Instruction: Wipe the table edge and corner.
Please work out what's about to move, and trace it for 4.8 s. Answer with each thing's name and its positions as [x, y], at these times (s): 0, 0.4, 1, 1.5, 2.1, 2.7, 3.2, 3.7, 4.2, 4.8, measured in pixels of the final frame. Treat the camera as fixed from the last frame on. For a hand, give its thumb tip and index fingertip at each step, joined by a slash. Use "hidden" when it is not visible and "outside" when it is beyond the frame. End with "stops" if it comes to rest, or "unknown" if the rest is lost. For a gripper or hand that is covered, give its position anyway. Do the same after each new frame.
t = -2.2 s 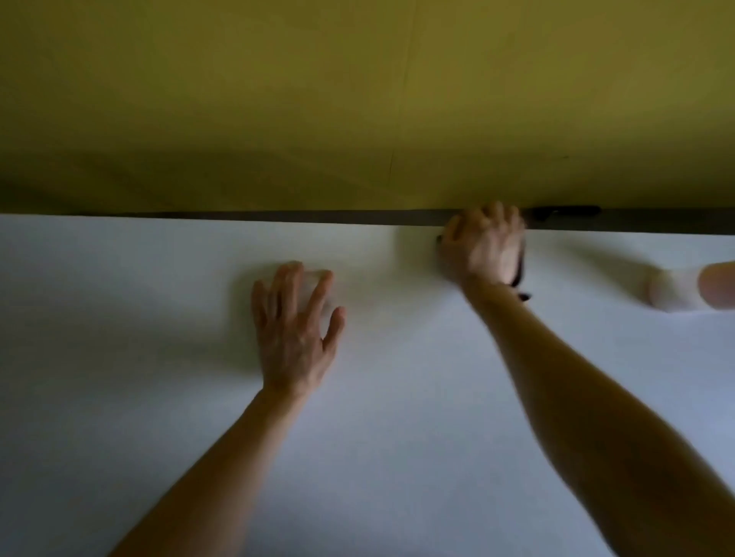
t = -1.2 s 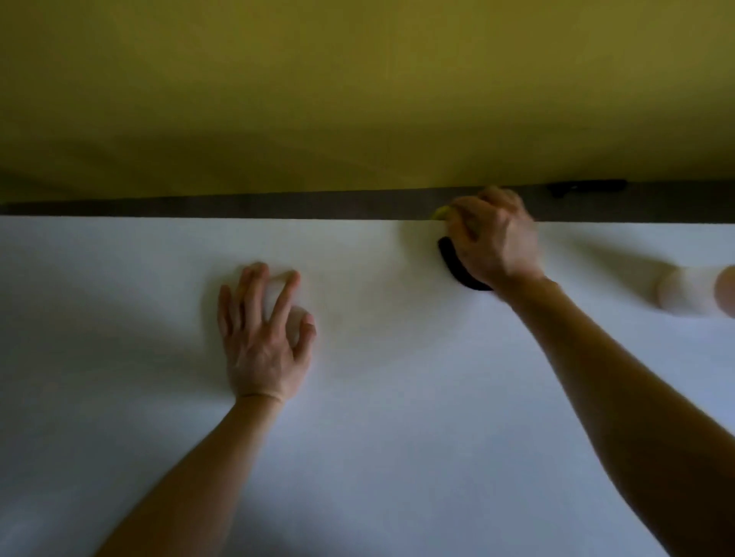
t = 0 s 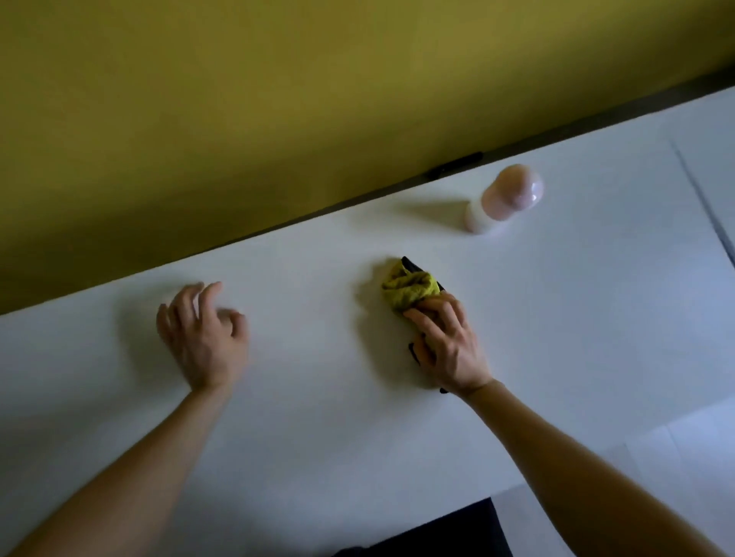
yellow cloth with black trim: [417, 304] [486, 315] [453, 301] [389, 288] [337, 225] [306, 235] [398, 199] [455, 186] [428, 201] [489, 185]
pink and white bottle: [504, 198] [504, 198] [278, 263] [152, 354] [132, 378] stops
left hand: [228, 313]/[216, 288] [512, 243]/[484, 171] [307, 274]/[268, 232] [172, 350]/[99, 323] [296, 305]/[277, 272] [295, 308]/[276, 272] [293, 304]/[276, 271] [293, 301]/[277, 271] [293, 303]/[278, 271] [431, 240]/[417, 212]
right hand: [422, 330]/[414, 307] [473, 346]/[482, 311] [432, 339]/[435, 300] [378, 316]/[367, 290] [310, 218]/[330, 198] [283, 226]/[296, 220] [379, 189]/[395, 192] [432, 175]/[449, 171] [413, 182]/[420, 185] [474, 162]/[478, 167]

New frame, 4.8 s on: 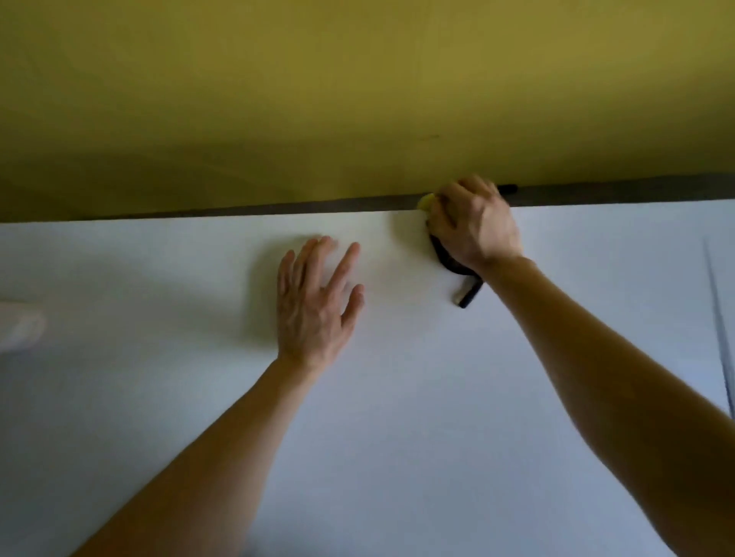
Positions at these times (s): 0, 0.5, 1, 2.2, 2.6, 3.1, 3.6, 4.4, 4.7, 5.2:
yellow cloth with black trim: [452, 230] [395, 230] [379, 223] [383, 227] [437, 220] [610, 214] [670, 212] [525, 209] [707, 208] [672, 474]
left hand: [354, 277]/[347, 239] [360, 277]/[350, 245] [361, 277]/[351, 241] [357, 276]/[337, 248] [357, 274]/[341, 244] [407, 291]/[403, 256] [477, 292]/[473, 252] [478, 293]/[473, 253] [477, 291]/[473, 253] [520, 364]/[504, 286]
right hand: [439, 199]/[447, 205] [379, 201]/[383, 204] [361, 205]/[364, 205] [363, 200]/[368, 201] [413, 197]/[417, 199] [591, 198]/[591, 203] [653, 193]/[646, 197] [512, 201]/[511, 200] [702, 202]/[707, 208] [624, 469]/[667, 456]

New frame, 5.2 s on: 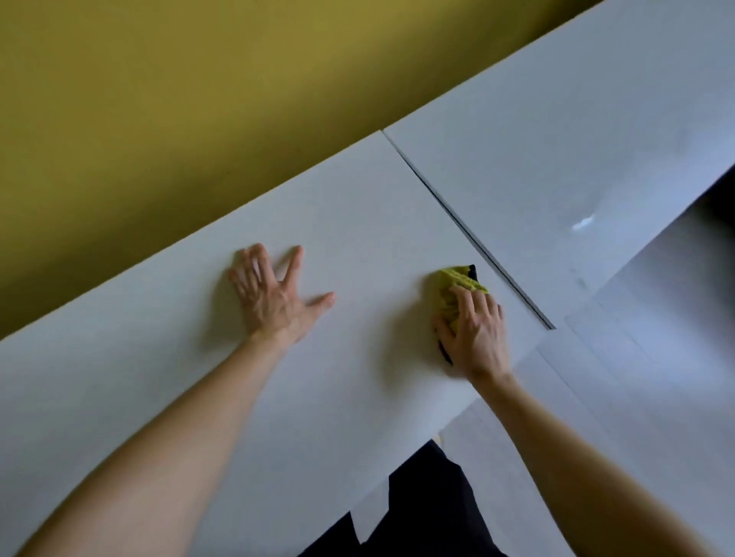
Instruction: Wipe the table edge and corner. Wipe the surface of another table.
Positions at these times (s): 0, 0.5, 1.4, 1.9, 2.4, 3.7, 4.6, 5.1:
yellow cloth with black trim: [462, 301] [507, 401] [472, 406] [508, 409] [624, 289] [594, 224] [535, 237] [537, 234]
long white table: [241, 385] [265, 350] [263, 320] [335, 256] stops
left hand: [336, 294]/[296, 249] [477, 340]/[478, 289] [456, 319]/[462, 287] [465, 331]/[484, 302] [630, 288]/[633, 261] [641, 151]/[636, 133] [475, 227]/[455, 153] [473, 229]/[454, 154]
right hand: [438, 318]/[455, 292] [504, 345]/[546, 333] [456, 350]/[495, 333] [512, 368]/[537, 346] [636, 293]/[637, 266] [669, 243]/[668, 214] [494, 233]/[522, 199] [499, 243]/[517, 198]

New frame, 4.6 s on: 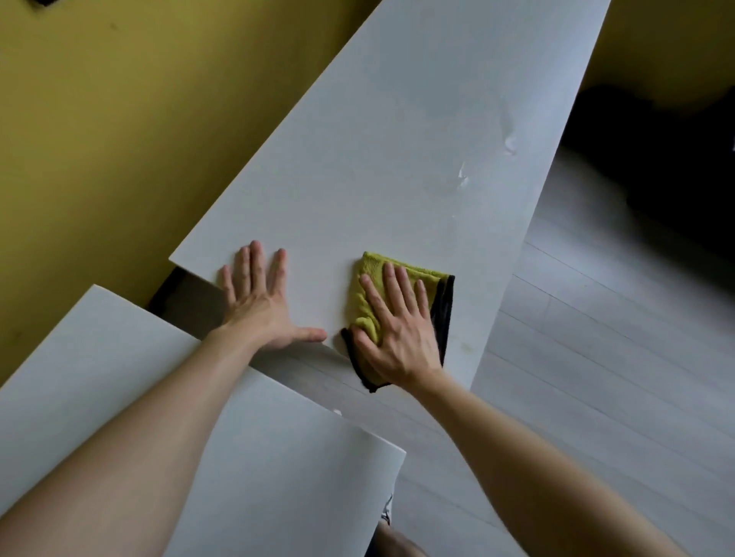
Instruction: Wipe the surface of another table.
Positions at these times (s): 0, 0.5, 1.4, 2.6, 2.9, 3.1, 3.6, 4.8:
yellow cloth with black trim: [399, 315] [400, 309] [363, 216] [289, 169] [268, 203] [287, 171] [264, 267] [271, 283]
left hand: [330, 328]/[275, 245] [329, 331]/[273, 248] [294, 292]/[221, 220] [293, 294]/[211, 221] [294, 294]/[205, 224] [291, 285]/[188, 239] [194, 331]/[131, 308] [199, 334]/[139, 310]
right hand: [354, 326]/[369, 274] [365, 333]/[364, 273] [327, 232]/[322, 185] [264, 203]/[238, 153] [239, 225]/[217, 184] [259, 192]/[235, 152] [236, 296]/[207, 252] [249, 310]/[226, 266]

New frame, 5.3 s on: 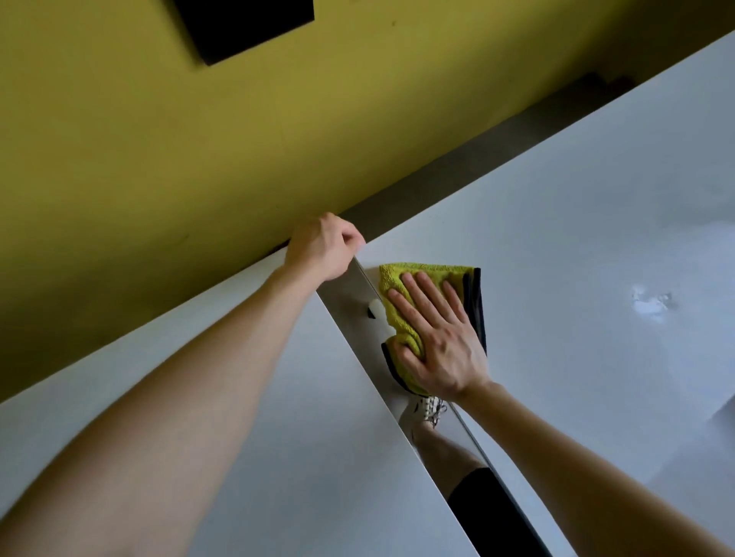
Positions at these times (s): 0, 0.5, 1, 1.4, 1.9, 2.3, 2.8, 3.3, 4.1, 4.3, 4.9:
yellow cloth with black trim: [432, 322] [457, 254] [412, 282] [411, 279] [444, 310] [479, 353] [582, 436] [642, 412] [630, 406] [679, 385] outside
left hand: [355, 236]/[359, 243] [318, 252]/[358, 248] [319, 254]/[352, 237] [355, 248]/[360, 240] [390, 293]/[360, 235] [392, 294]/[359, 238] [486, 399]/[478, 304] [475, 406]/[494, 298] [473, 402]/[493, 290] [599, 425]/[587, 314] [681, 304]/[707, 272]
right hand: [399, 336]/[400, 284] [423, 257]/[431, 214] [375, 303]/[366, 254] [364, 289]/[378, 235] [391, 319]/[417, 268] [424, 350]/[452, 303] [514, 424]/[559, 377] [587, 398]/[618, 358] [665, 369]/[648, 355] [732, 366]/[707, 351] outside

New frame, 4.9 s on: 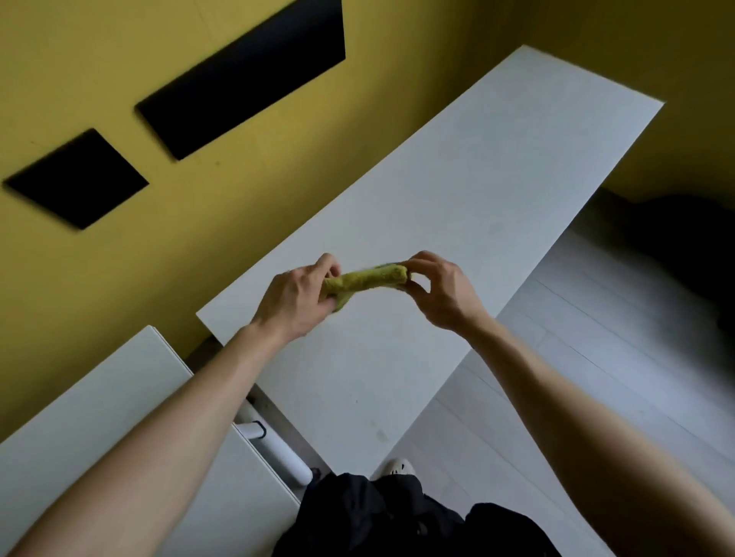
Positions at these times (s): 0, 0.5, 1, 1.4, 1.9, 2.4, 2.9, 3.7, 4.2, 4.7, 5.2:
yellow cloth with black trim: [366, 279] [367, 340] [375, 341] [369, 339] [357, 267] [326, 224] [339, 266] [324, 308] [319, 291] stops
left hand: [337, 296]/[333, 275] [320, 337]/[321, 326] [345, 314]/[352, 304] [347, 318]/[358, 310] [329, 249]/[319, 247] [282, 216]/[281, 188] [279, 228]/[283, 213] [290, 361]/[295, 350] [269, 286]/[269, 267] [294, 337]/[299, 320] [293, 308]/[294, 300]
right hand: [402, 280]/[397, 273] [369, 366]/[364, 327] [418, 328]/[435, 326] [419, 332]/[403, 319] [380, 233]/[384, 231] [372, 193]/[376, 187] [378, 193]/[369, 192] [367, 340]/[360, 341] [354, 275]/[357, 256] [359, 322]/[349, 306] [359, 312]/[351, 297]

